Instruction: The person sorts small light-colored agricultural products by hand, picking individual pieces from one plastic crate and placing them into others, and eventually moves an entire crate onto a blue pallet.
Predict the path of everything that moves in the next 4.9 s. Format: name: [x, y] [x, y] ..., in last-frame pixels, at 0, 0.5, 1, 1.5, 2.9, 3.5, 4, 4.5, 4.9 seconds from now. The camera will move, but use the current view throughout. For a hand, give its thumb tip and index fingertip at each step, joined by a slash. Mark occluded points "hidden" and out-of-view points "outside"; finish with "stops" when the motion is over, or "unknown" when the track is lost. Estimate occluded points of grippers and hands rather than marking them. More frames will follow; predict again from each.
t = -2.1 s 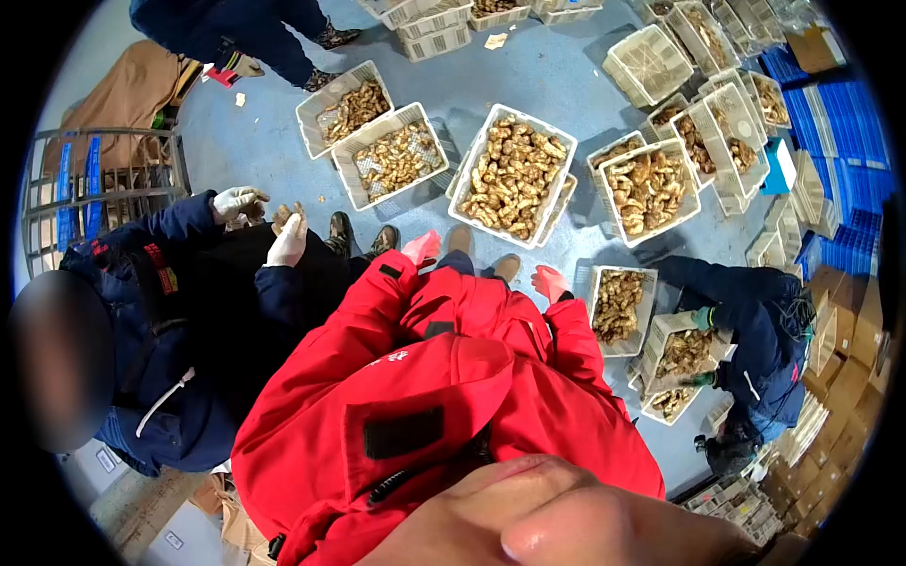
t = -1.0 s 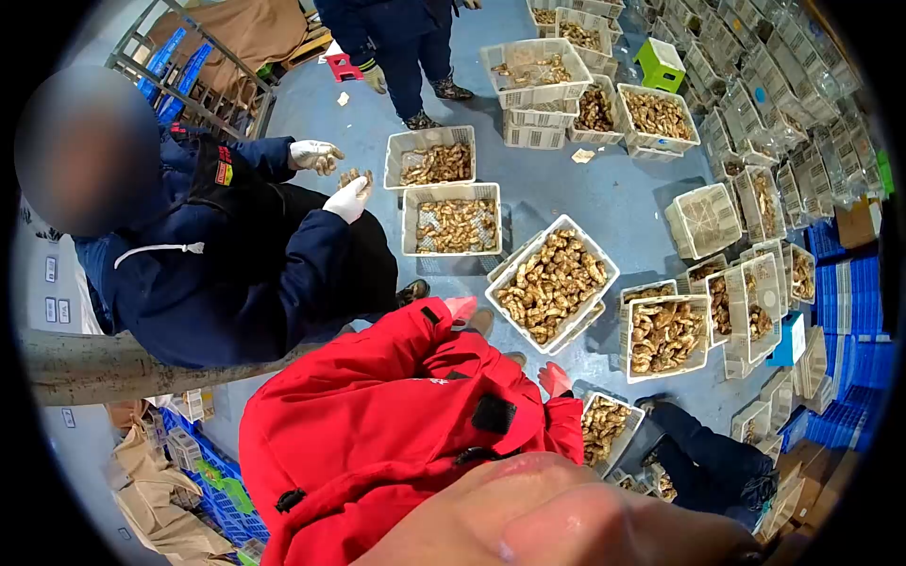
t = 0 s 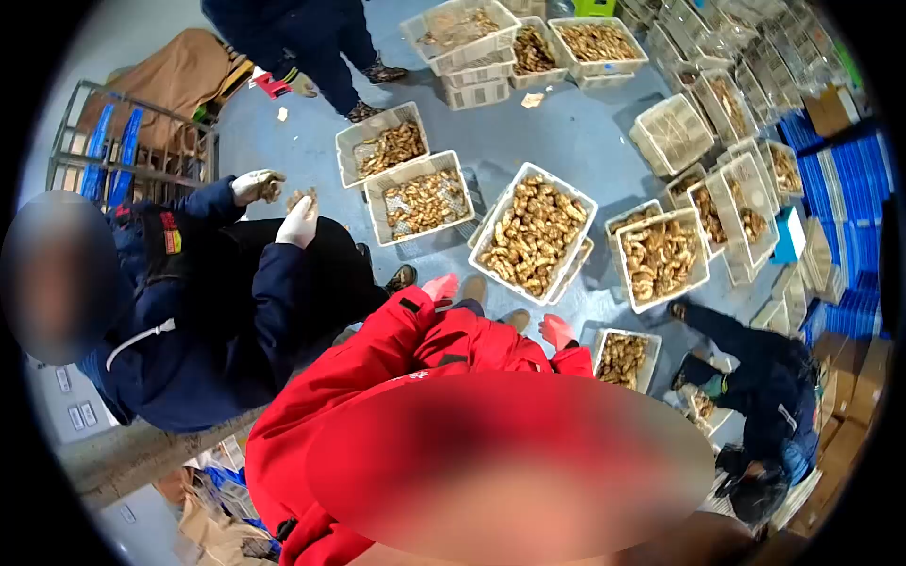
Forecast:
left hand: [451, 274]/[457, 281] [448, 278]/[453, 286] [439, 286]/[445, 292] [437, 287]/[442, 295] [435, 289]/[439, 296] [446, 277]/[451, 280] [547, 303]/[552, 307] [526, 269]/[532, 278] [469, 249]/[473, 250]
right hand: [549, 318]/[544, 315] [544, 323]/[539, 321] [537, 332]/[532, 330] [534, 334]/[529, 333] [529, 336]/[524, 333] [528, 325]/[524, 322] [545, 290]/[540, 283] [550, 300]/[542, 296] [456, 273]/[460, 265]

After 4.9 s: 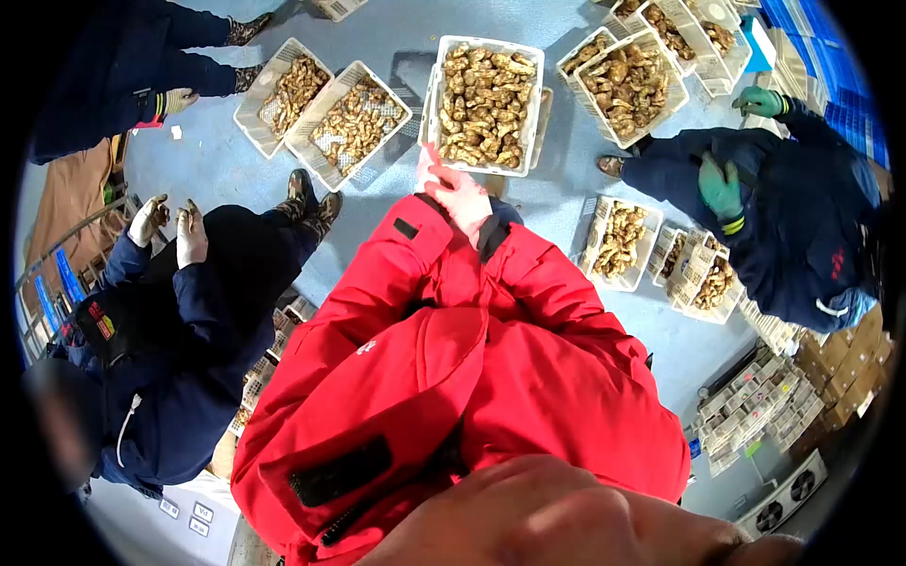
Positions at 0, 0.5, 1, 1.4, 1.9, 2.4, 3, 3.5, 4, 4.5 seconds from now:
brown and cream mushroom: hidden hidden hidden [447, 57] [408, 68] [403, 77] [415, 75] [375, 43] hidden hidden
left hand: [434, 145]/[439, 141] [421, 133]/[424, 131] [397, 142]/[405, 146] [410, 77]/[414, 77] [415, 70]/[422, 74] [404, 82]/[410, 88] [420, 79]/[410, 74] [378, 48]/[383, 53] outside [413, 87]/[419, 92]
right hand: [431, 186]/[432, 172] [433, 156]/[423, 151] [445, 69]/[444, 55] [455, 49]/[450, 49] [466, 60]/[461, 63] [455, 74]/[461, 75] [430, 64]/[428, 60] [435, 60]/[430, 64] [455, 91]/[455, 93] [459, 82]/[461, 79]

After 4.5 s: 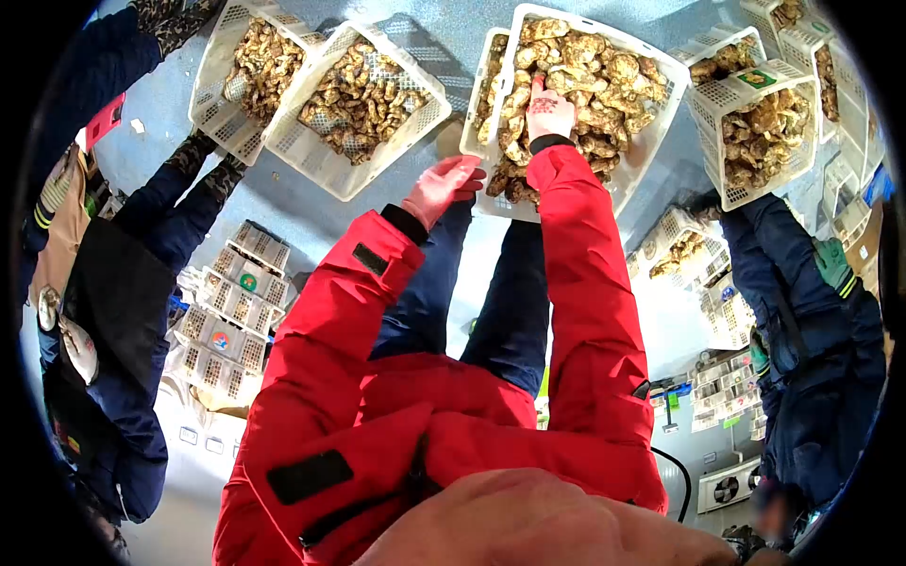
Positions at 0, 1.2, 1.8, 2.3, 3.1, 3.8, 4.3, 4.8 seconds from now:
handful of brown and cream mushrooms: hidden [459, 165] [503, 171] [499, 199] [534, 220] [532, 215] [523, 217] [511, 208]
left hand: [466, 163]/[475, 159] [456, 141]/[464, 140] [505, 164]/[514, 152] [499, 196]/[509, 185] [518, 186]/[553, 193] [516, 190]/[546, 190] [506, 193]/[537, 193] [495, 191]/[515, 179]
right hand: [541, 98]/[544, 86] [531, 113]/[540, 91] [546, 182]/[554, 154] [634, 115]/[649, 111] [626, 125]/[632, 117] [650, 161]/[649, 145] [625, 193]/[628, 160] [544, 219]/[551, 186]

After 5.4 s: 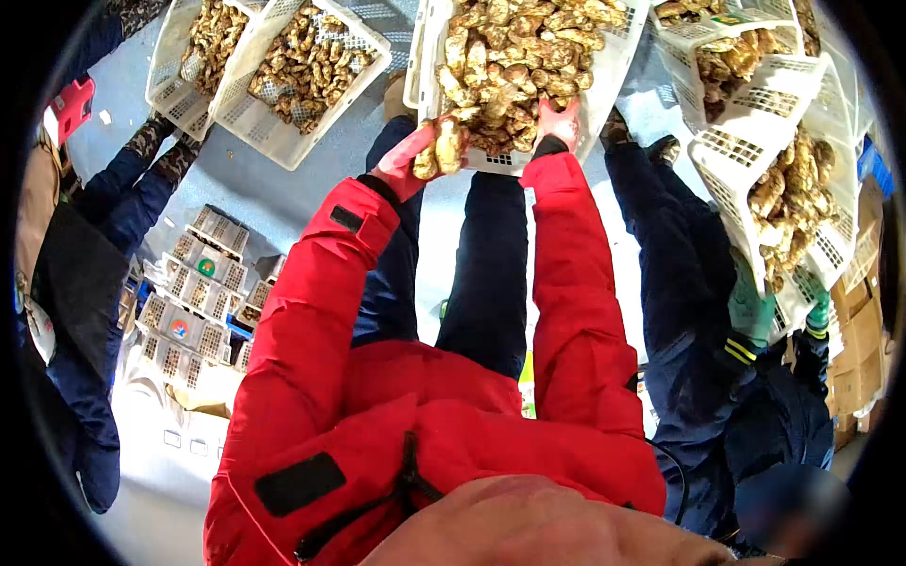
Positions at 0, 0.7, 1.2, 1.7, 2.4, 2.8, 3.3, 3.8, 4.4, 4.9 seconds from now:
handful of brown and cream mushrooms: [440, 147] [467, 170] [430, 197] hidden hidden hidden hidden hidden hidden hidden
small brown and cream mushroom: hidden hidden hidden [473, 242] [356, 343] [293, 328] [295, 321] [377, 328] [421, 344] [410, 342]
left hand: [421, 127]/[453, 119] [442, 134]/[480, 131] [400, 164]/[450, 157] [397, 186]/[436, 176] [344, 328]/[358, 313] [276, 342]/[277, 310] [291, 333]/[309, 316] [373, 338]/[392, 323] [427, 367]/[438, 339] [415, 359]/[423, 334]
right hand: [547, 102]/[577, 97] [508, 171]/[524, 138] [526, 171]/[522, 148] [487, 239]/[484, 213] [356, 368]/[357, 339] [301, 339]/[307, 299] [300, 349]/[304, 315] [548, 289]/[549, 261] [530, 186]/[573, 159] [609, 190]/[631, 183]

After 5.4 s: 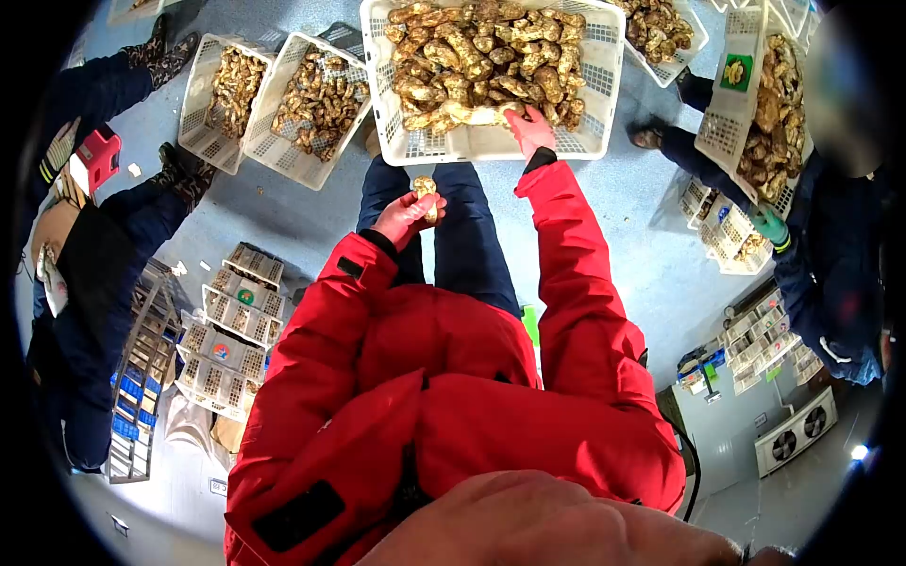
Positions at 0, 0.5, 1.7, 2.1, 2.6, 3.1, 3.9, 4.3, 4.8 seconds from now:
small brown and cream mushroom: [426, 195] [412, 178] [396, 157] [317, 165] [277, 183] [228, 119] hidden hidden hidden
left hand: [428, 198]/[436, 196] [414, 181]/[421, 177] [357, 151]/[388, 148] [289, 153]/[311, 143] [267, 178]/[276, 165] [212, 108]/[222, 103] [252, 113]/[274, 107] [330, 170]/[349, 169] [409, 163]/[424, 162]
right hand: [509, 112]/[522, 104] [469, 153]/[465, 139] [387, 179]/[392, 151] [368, 170]/[367, 142] [316, 178]/[317, 164] [353, 166]/[350, 157] [376, 157]/[378, 154] [440, 117]/[454, 88] [514, 95]/[519, 87]

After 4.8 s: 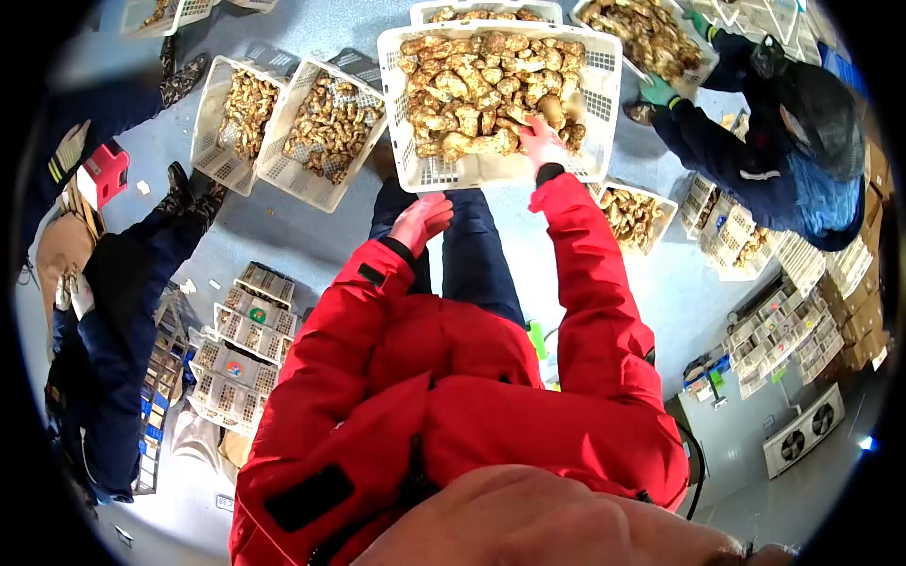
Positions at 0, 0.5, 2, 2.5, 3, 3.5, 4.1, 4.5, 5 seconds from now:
left hand: [427, 199]/[440, 197] [426, 209]/[438, 209] [265, 245]/[280, 233] [265, 226]/[268, 219] [272, 235]/[285, 235] [276, 248]/[289, 238] [257, 260]/[267, 239] [233, 282]/[245, 271] [242, 268]/[254, 255]
right hand: [522, 130]/[526, 120] [483, 150]/[477, 144] [446, 241]/[446, 240] [458, 232]/[455, 226] [473, 237]/[472, 236] [467, 235]/[465, 228] [441, 232]/[440, 226] [383, 158]/[384, 154] unknown

